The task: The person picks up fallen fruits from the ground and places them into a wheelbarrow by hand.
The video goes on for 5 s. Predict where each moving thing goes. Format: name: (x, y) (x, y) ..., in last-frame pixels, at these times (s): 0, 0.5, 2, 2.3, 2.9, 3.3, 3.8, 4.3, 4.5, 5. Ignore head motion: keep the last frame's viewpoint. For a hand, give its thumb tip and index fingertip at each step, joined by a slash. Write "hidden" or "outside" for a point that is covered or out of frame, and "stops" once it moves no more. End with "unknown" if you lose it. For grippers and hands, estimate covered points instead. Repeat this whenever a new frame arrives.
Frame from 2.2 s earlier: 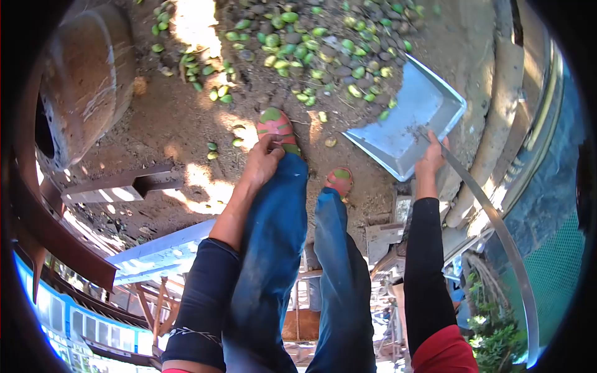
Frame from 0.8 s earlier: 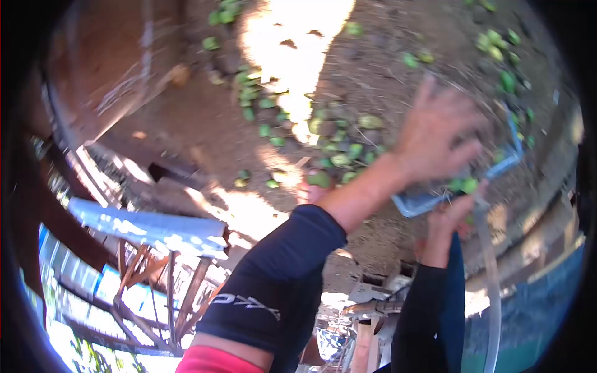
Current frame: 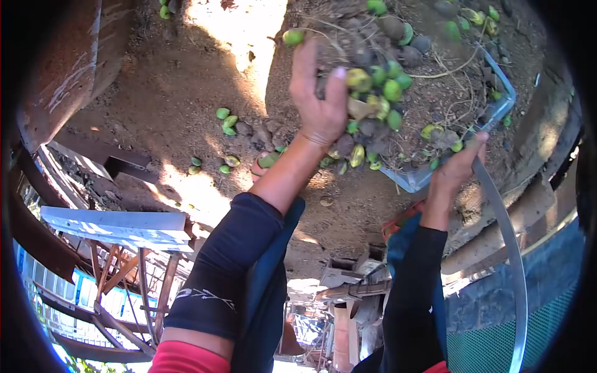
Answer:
long-handled metal dustpan: (448, 131) (453, 140) outside outside outside outside hidden hidden hidden hidden
heap of green fruits and dirt: (415, 103) (409, 112) outside (238, 370) (256, 340) stops
left hand: (341, 69)/(319, 41) (340, 86)/(333, 62) outside outside (294, 372)/(294, 363) outside/(363, 370) outside outside outside outside

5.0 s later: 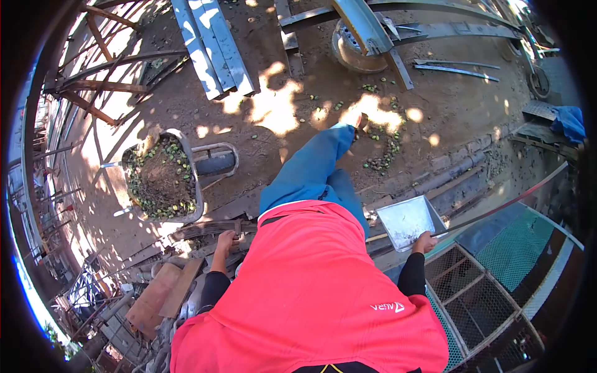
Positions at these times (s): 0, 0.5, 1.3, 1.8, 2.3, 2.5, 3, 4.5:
long-handled metal dustpan: (410, 222) (380, 242) (382, 163) (398, 145) (343, 196) (337, 209) (314, 174) (331, 171)
left hand: (233, 231)/(235, 229) (213, 107)/(215, 103) (203, 136)/(204, 137) (217, 133)/(219, 133) (204, 111)/(206, 111) (211, 99)/(213, 101) (227, 33)/(230, 34) (223, 80)/(224, 82)
right hand: (429, 235)/(433, 239) (396, 263)/(398, 266) (395, 159)/(395, 165) (406, 173)/(407, 173) (340, 222)/(333, 220) (332, 231)/(327, 232) (306, 193)/(304, 197) (337, 194)/(335, 199)

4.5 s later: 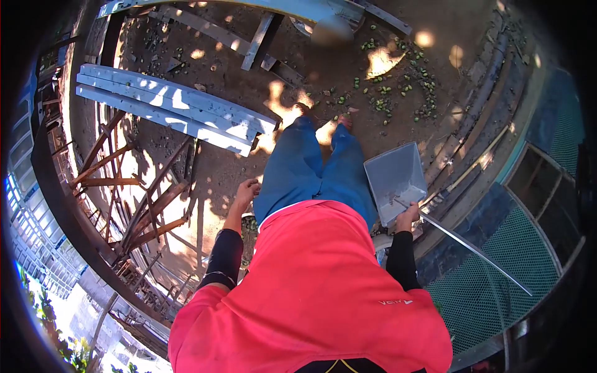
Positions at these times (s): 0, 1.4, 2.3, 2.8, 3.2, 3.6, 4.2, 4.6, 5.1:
long-handled metal dustpan: (396, 182) (498, 152) (509, 168) (524, 74) (512, 53) (522, 99) (532, 124) (495, 60) (438, 39)
left hand: (257, 183)/(258, 179) (361, 220)/(358, 216) (345, 155)/(344, 152) (407, 198)/(404, 195) (463, 198)/(460, 195) (397, 162)/(393, 158) (365, 123)/(357, 118) (404, 219)/(402, 217) (369, 107)/(361, 105)
right hand: (412, 202)/(412, 204) (507, 174)/(505, 176) (521, 190)/(525, 185) (542, 93)/(541, 86) (531, 68)/(528, 63) (537, 119)/(534, 117) (545, 143)/(543, 137) (513, 65)/(513, 63) (444, 30)/(445, 28)

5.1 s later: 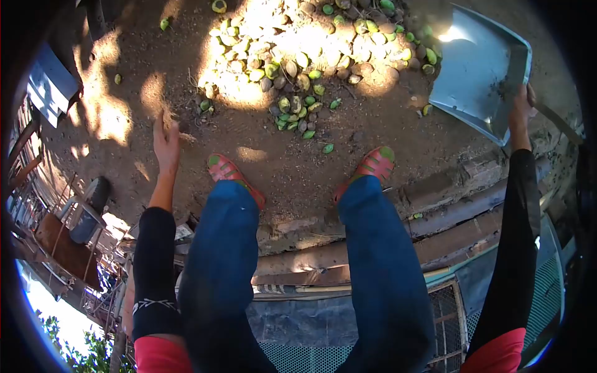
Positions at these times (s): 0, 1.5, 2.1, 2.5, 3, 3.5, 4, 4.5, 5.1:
long-handled metal dustpan: (482, 75) (418, 47) (390, 81) (392, 71) (383, 89) (383, 88) (427, 110) (434, 77) (432, 81)
heap of green fruits and dirt: (308, 51) (401, 32) (383, 71) (382, 64) (381, 90) (376, 88) (399, 113) (406, 84) (407, 86)
left hand: (177, 127)/(165, 114) (395, 67)/(383, 43) outside outside (363, 20)/(365, 12) (393, 38)/(408, 16) outside (428, 35)/(433, 17) (421, 52)/(422, 23)
right hand: (517, 82)/(519, 78) (444, 52)/(444, 43) (427, 84)/(433, 80) (426, 80)/(425, 78) (421, 99)/(425, 97) (420, 109)/(419, 103) (453, 139)/(454, 135) (467, 92)/(469, 94) (469, 88)/(468, 89)

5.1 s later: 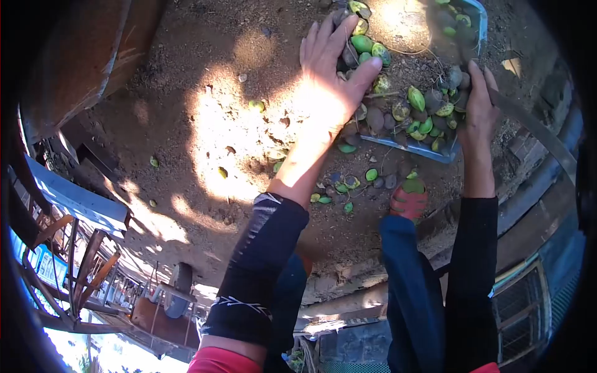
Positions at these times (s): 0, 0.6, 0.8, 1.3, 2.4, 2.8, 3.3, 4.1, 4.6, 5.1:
long-handled metal dustpan: (422, 82) (411, 176) (350, 300) outside (157, 359) (159, 355) (142, 367) hidden outside outside
heap of green fruits and dirt: (406, 84) (414, 127) (403, 181) outside (157, 318) (163, 318) stops
left hand: (378, 69)/(351, 24) (376, 221)/(359, 174) (294, 357)/(260, 344) outside (168, 366)/(171, 361) outside/(216, 371) outside outside outside/(128, 371) outside
right hand: (471, 65)/(472, 62) (459, 202)/(462, 184) (401, 330)/(407, 308) unknown

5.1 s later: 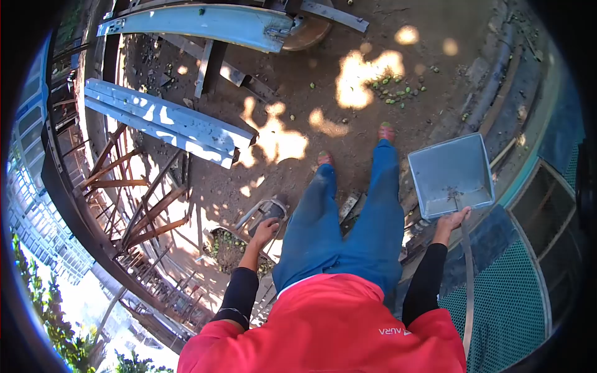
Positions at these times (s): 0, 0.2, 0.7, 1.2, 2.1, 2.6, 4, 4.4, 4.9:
long-handled metal dustpan: (451, 175) (432, 148) (403, 148) (383, 138) (384, 132) (373, 133) (413, 129) (409, 115) (402, 118)
left hand: (276, 223)/(276, 216) (286, 181)/(285, 177) (275, 133)/(269, 132) (265, 112)/(262, 109) (280, 124)/(279, 120) (313, 111)/(312, 106) (336, 84)/(329, 76) (390, 92)/(388, 78) (375, 64)/(374, 54)
right hand: (468, 208)/(468, 208) (451, 173)/(450, 173) (417, 157)/(417, 157) (396, 142)/(398, 141) (395, 136)/(397, 138) (388, 141)/(388, 142) (423, 143)/(423, 143) (417, 129)/(416, 130) (410, 133)/(412, 137)

